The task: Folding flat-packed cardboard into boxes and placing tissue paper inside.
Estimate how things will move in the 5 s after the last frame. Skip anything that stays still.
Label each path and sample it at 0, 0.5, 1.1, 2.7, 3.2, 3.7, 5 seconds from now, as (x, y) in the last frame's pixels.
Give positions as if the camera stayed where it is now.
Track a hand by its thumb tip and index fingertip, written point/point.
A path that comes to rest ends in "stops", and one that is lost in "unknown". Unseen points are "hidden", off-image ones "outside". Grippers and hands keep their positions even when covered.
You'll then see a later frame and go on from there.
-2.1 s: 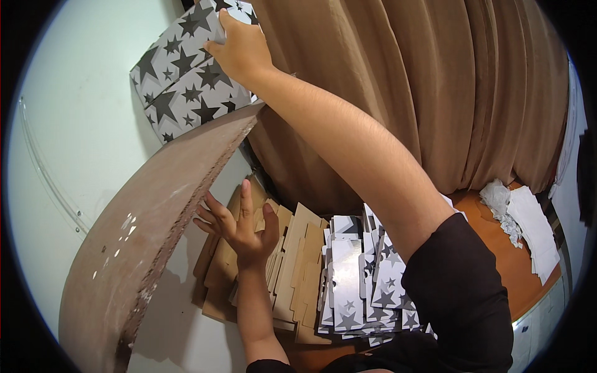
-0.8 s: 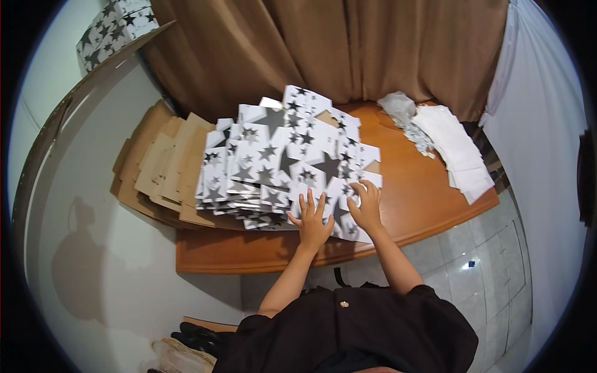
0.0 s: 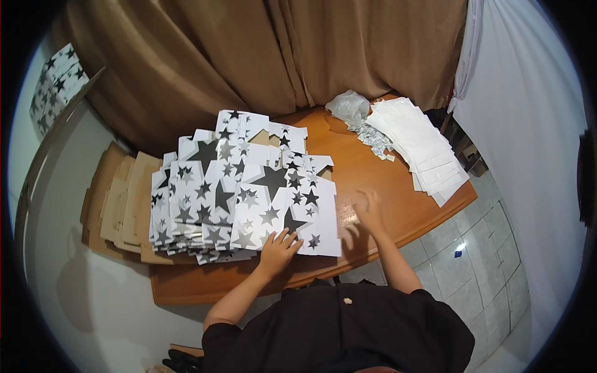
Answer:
star-patterned cardboard shoebox: (282, 198) (277, 127) (353, 154) (353, 190) (351, 193) (359, 193) (361, 202)
left hand: (293, 248)/(300, 241) (227, 185)/(223, 183) (274, 195)/(270, 184) (289, 187)/(297, 191) (294, 194)/(301, 197) (289, 191)/(289, 190) (346, 186)/(330, 159)
right hand: (355, 207)/(358, 193) (388, 156)/(392, 147) (413, 134)/(404, 129) unknown

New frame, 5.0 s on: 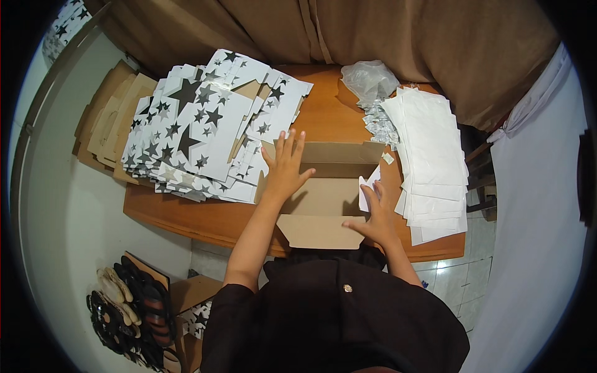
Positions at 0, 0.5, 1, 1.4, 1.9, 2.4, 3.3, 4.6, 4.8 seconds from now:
star-patterned cardboard shoebox: (323, 196) (330, 194) (327, 195) (327, 200) (326, 196) (326, 195) (327, 192) (325, 183) (323, 186)
left hand: (312, 172)/(303, 135) (304, 196)/(308, 183) (244, 171)/(236, 152) (288, 189)/(269, 167) (286, 185)/(272, 168) (295, 200)/(271, 176) (261, 200)/(277, 198) (279, 180)/(264, 159) (273, 202)/(262, 177)
right hand: (348, 223)/(366, 187) (401, 205)/(391, 189) (369, 199)/(377, 175) (360, 230)/(367, 193) (371, 230)/(369, 199) (367, 205)/(377, 184) (303, 232)/(297, 214) (385, 213)/(388, 207) (383, 211)/(387, 201)

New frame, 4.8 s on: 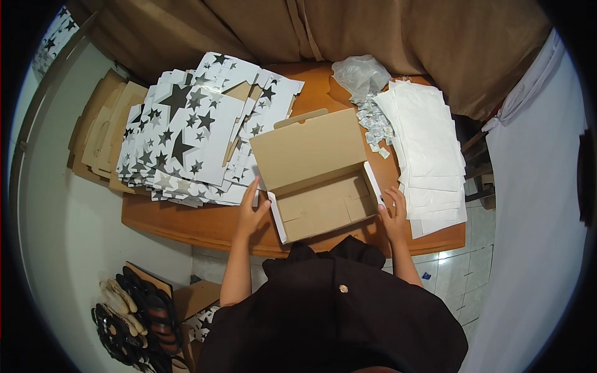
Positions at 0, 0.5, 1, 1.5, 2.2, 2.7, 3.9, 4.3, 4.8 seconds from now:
star-patterned cardboard shoebox: (319, 185) (320, 178) (319, 170) (322, 169) (321, 179) hidden (318, 162) (319, 166) (318, 168)
white tissue paper sheet: hidden hidden (426, 149) (427, 154) (367, 177) (320, 155) (327, 196) (327, 189) (329, 194)
left hand: (270, 203)/(257, 179) (283, 211)/(271, 188) (296, 227)/(293, 216) (284, 204)/(283, 190) (327, 160)/(336, 152) (259, 113)/(259, 117) (332, 204)/(338, 190) (318, 218)/(317, 211) (320, 196)/(318, 194)
right hand: (381, 206)/(385, 196) (377, 202)/(374, 183) (395, 185)/(393, 179) (419, 171)/(420, 168) (436, 216)/(456, 167) (370, 191)/(364, 184) (379, 195)/(384, 186) (384, 164)/(388, 158) (391, 166)/(391, 163)

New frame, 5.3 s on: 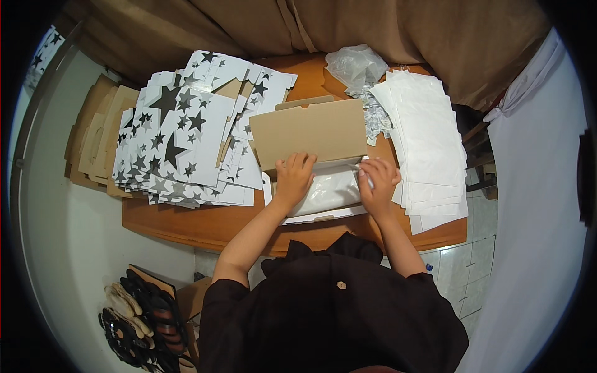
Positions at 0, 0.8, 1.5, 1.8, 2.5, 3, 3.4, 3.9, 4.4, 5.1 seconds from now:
small silica gel packet: (356, 168) (317, 192) (317, 192) (317, 192) hidden hidden hidden hidden hidden hidden
left hand: (312, 172)/(313, 160) (305, 212)/(308, 202) (302, 225)/(301, 220) (297, 212)/(302, 210) (313, 205)/(310, 196) (309, 205)/(308, 205) (295, 194)/(291, 186) (294, 199)/(293, 192) (297, 207)/(293, 198) (298, 207)/(295, 199)
right hand: (362, 173)/(361, 167) (343, 187)/(336, 179) (336, 114)/(345, 93) (344, 128)/(360, 105) (354, 172)/(360, 156) (342, 195)/(351, 177) (342, 194)/(347, 179) unknown

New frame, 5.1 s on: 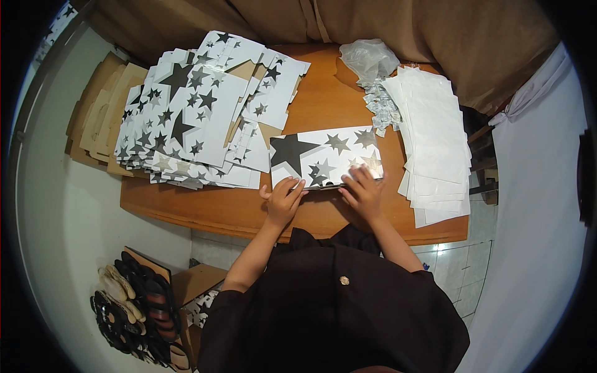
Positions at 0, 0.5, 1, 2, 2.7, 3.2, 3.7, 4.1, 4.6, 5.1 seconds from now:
star-patterned cardboard shoebox: (326, 159) (326, 158) (326, 158) (342, 165) (262, 122) (73, 103) hidden hidden hidden hidden
left hand: (305, 192)/(303, 184) (318, 196)/(321, 190) (321, 191)/(322, 182) (323, 191)/(323, 183) (279, 200)/(271, 185) (91, 121)/(80, 118) unknown
right hand: (343, 190)/(347, 177) (334, 195)/(334, 188) (336, 187)/(339, 181) (382, 184)/(388, 171) (359, 130)/(345, 116) (119, 99)/(153, 39) unknown

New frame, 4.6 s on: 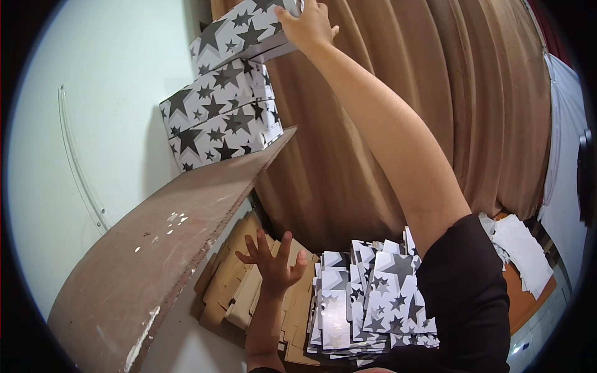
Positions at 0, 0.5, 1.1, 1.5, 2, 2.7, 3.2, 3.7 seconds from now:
star-patterned cardboard shoebox: (244, 35) (204, 58) (200, 62) (205, 61) stops
star-patterned cardboard shoebox: (396, 289) (396, 289) (396, 289) (396, 289) (396, 289) (397, 290) (380, 294) (410, 283)
left hand: (300, 251)/(290, 231) (284, 273)/(272, 251) (300, 270)/(290, 250) (302, 271)/(294, 250) (307, 273)/(291, 250) (420, 345)/(423, 332) (422, 335)/(429, 316) (445, 304)/(449, 296)
right hand: (277, 14)/(301, 0) (230, 38)/(245, 28) (215, 64)/(221, 42) (227, 62)/(221, 45) (289, 89)/(282, 67) (448, 324)/(451, 315) (476, 308)/(474, 300) (489, 299)/(487, 292)

